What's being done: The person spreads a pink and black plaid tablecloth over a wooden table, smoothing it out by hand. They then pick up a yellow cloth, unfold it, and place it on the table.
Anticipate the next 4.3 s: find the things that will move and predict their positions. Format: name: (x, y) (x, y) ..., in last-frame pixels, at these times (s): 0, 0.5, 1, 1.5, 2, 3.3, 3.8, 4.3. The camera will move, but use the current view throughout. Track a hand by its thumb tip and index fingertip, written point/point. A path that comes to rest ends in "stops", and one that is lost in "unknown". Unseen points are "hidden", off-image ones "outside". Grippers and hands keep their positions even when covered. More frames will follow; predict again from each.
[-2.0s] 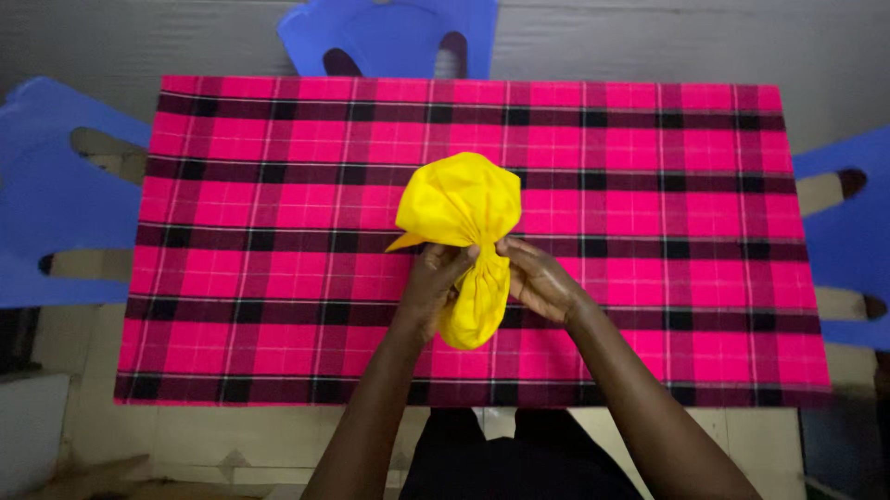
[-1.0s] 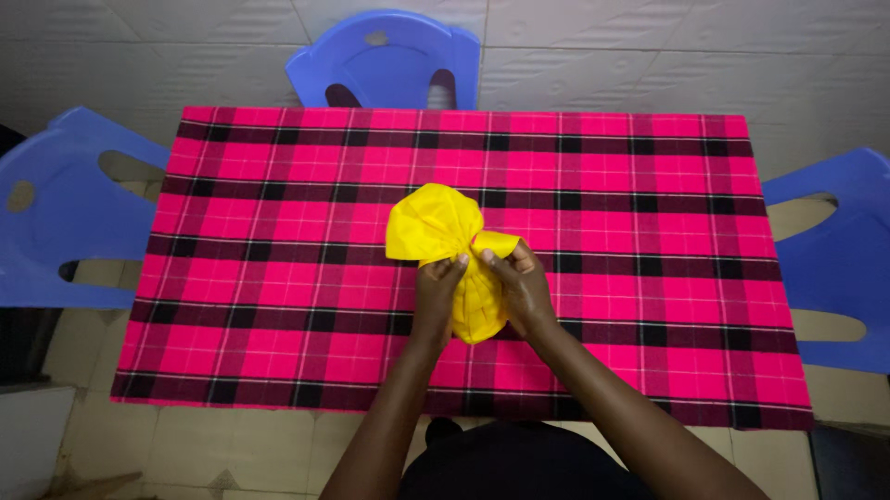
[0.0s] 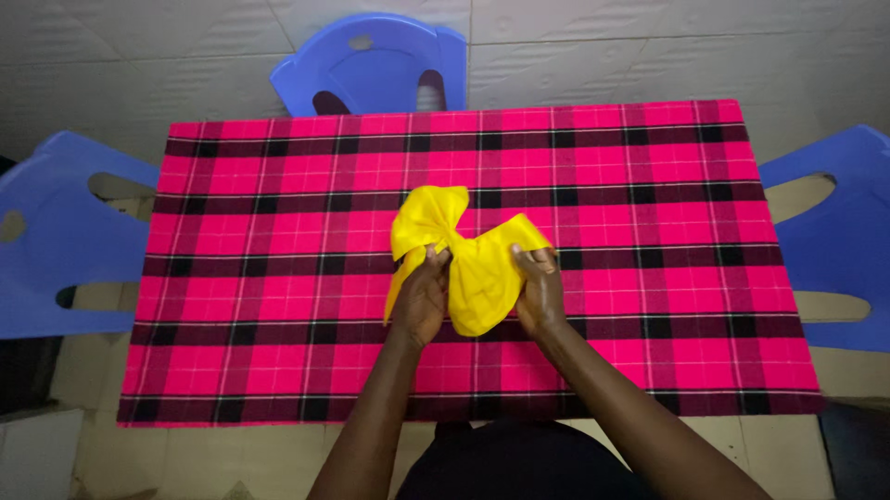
yellow cloth bow: (462, 250) (457, 250) (479, 249) (474, 247) (454, 261) (470, 283) (468, 270) (465, 276)
left hand: (426, 253)/(445, 244) (442, 255)/(450, 241) (473, 259)/(473, 242) (471, 253)/(463, 250) (451, 273)/(438, 266) (418, 305)/(411, 307) (452, 276)/(443, 265) (431, 289)/(424, 274)
right hand: (516, 247)/(512, 232) (540, 226)/(526, 215) (504, 243)/(493, 244) (502, 251)/(504, 240) (510, 243)/(517, 227) (503, 294)/(509, 291) (464, 273)/(484, 278) (469, 275)/(483, 281)

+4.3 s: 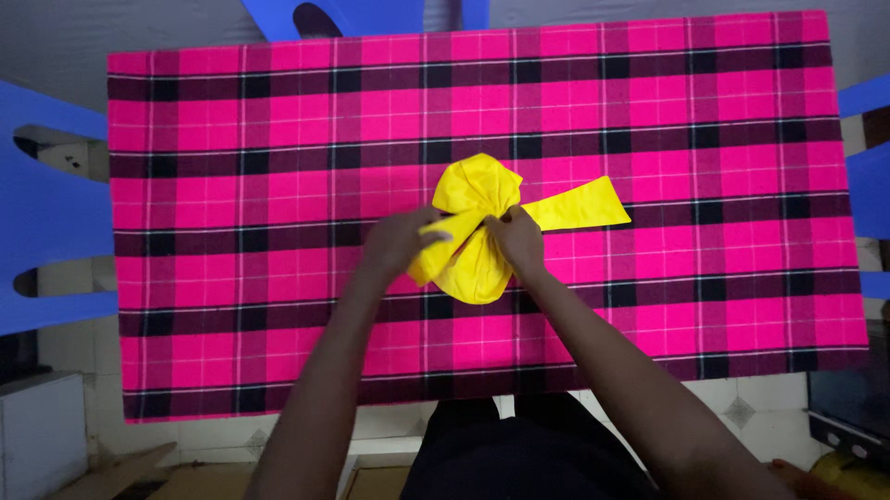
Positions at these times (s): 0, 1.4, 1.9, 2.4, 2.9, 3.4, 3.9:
yellow cloth bow: (484, 219) (498, 241) (489, 238) (497, 231) (489, 225) (491, 223) (497, 222)
left hand: (446, 237)/(438, 219) (500, 209)/(471, 170) (476, 207)/(469, 174) (496, 215)/(527, 184) (511, 214)/(510, 177) (506, 211)/(515, 177) (523, 228)/(524, 184)
right hand: (488, 217)/(503, 223) (491, 274)/(511, 266) (484, 282)/(508, 261) (544, 214)/(547, 203) (534, 171)/(540, 176) (572, 214)/(589, 189) (592, 239)/(615, 237)

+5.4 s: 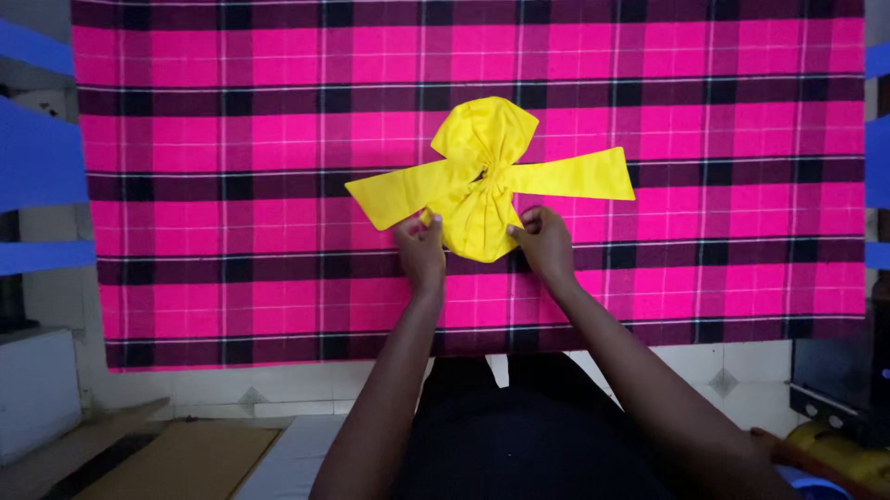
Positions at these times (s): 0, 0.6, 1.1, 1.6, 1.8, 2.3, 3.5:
yellow cloth bow: (489, 181) (487, 187) (489, 183) (508, 180) (511, 183) (511, 183) (497, 187)
left hand: (435, 217)/(421, 222) (449, 242)/(437, 239) (366, 201)/(334, 195) (391, 199)/(374, 193) (386, 174)/(369, 171) (373, 163)/(357, 128) (476, 116)/(468, 94)
right hand: (511, 228)/(526, 221) (530, 225)/(529, 213) (513, 204)/(505, 180) (452, 221)/(447, 184) (445, 225)/(446, 183) (434, 232)/(450, 175) (496, 220)/(510, 198)

